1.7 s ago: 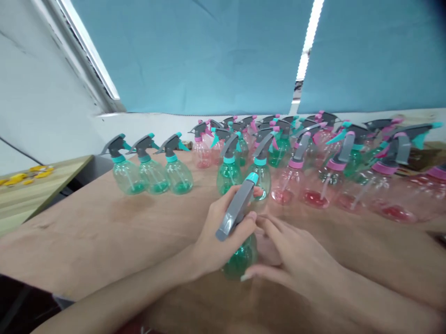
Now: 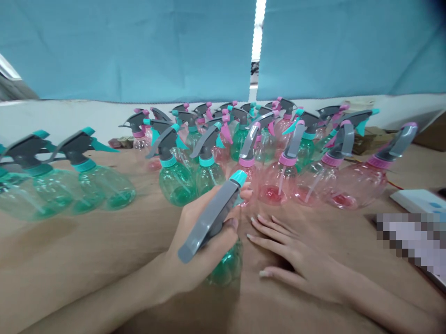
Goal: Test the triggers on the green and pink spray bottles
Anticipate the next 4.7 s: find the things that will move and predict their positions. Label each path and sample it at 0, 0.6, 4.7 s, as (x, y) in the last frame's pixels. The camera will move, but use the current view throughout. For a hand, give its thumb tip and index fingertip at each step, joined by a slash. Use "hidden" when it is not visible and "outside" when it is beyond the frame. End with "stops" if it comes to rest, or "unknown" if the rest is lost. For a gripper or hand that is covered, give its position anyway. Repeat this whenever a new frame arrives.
left hand: (234, 220)/(249, 206) (235, 221)/(237, 225) (226, 229)/(239, 221)
right hand: (265, 277)/(248, 236) (265, 270)/(250, 235) (265, 266)/(251, 232)

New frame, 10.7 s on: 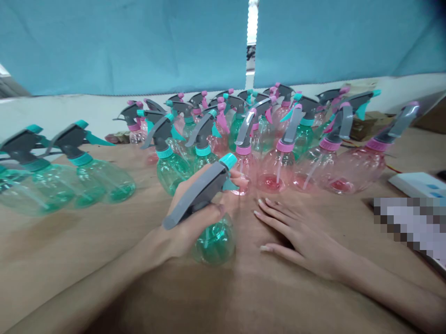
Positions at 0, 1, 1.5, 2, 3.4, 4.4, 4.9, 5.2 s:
green spray bottle with grey and teal trigger: (213, 221) (209, 223) (196, 228) (120, 225) hidden (135, 168) stops
green spray bottle with grey and teal trigger: (170, 164) (170, 164) (170, 164) (170, 164) (173, 171) (169, 186) (169, 249) (205, 240)
left hand: (225, 203)/(234, 189) (234, 223)/(228, 188) (207, 240)/(202, 213) (121, 229)/(117, 211) unknown
right hand: (265, 248)/(255, 212) (259, 241)/(256, 220) (232, 211)/(229, 204) (171, 190)/(176, 174) (159, 181)/(174, 168) (159, 201)/(172, 181) (154, 290)/(179, 239) (199, 282)/(213, 229)

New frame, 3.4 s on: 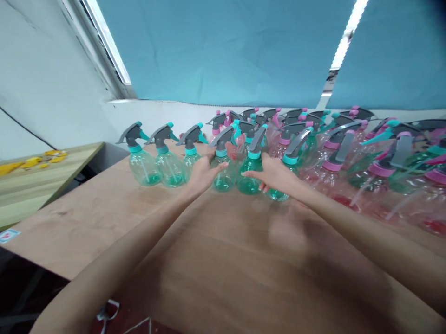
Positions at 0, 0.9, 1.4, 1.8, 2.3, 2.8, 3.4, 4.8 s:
green spray bottle with grey and teal trigger: (252, 167) (253, 179) (281, 227) (315, 229) (339, 223) (321, 211) (329, 210) (325, 211)
right hand: (242, 173)/(252, 165) (247, 189)/(254, 175) (268, 255)/(275, 224) (309, 262)/(308, 223) (329, 256)/(314, 217) (329, 250)/(312, 216) stops

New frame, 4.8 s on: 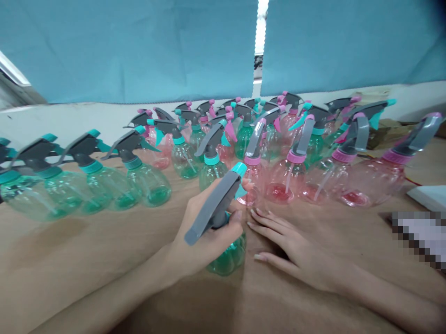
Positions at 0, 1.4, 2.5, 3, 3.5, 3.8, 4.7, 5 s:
green spray bottle with grey and teal trigger: (224, 233) (220, 237) (220, 237) (220, 237) (220, 237) (220, 237) (218, 239) (218, 240)
left hand: (239, 215)/(236, 209) (235, 219)/(237, 210) (236, 223)/(249, 197) unknown

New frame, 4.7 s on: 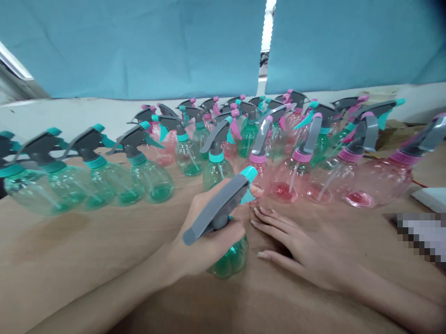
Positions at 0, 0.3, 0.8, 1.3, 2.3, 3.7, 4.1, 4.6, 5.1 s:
left hand: (239, 226)/(259, 199) (239, 224)/(246, 211) (239, 225)/(257, 200) (237, 225)/(263, 189) (240, 221)/(257, 202) (239, 221)/(245, 204) (241, 223)/(249, 205) (239, 226)/(248, 209) (238, 220)/(246, 210)

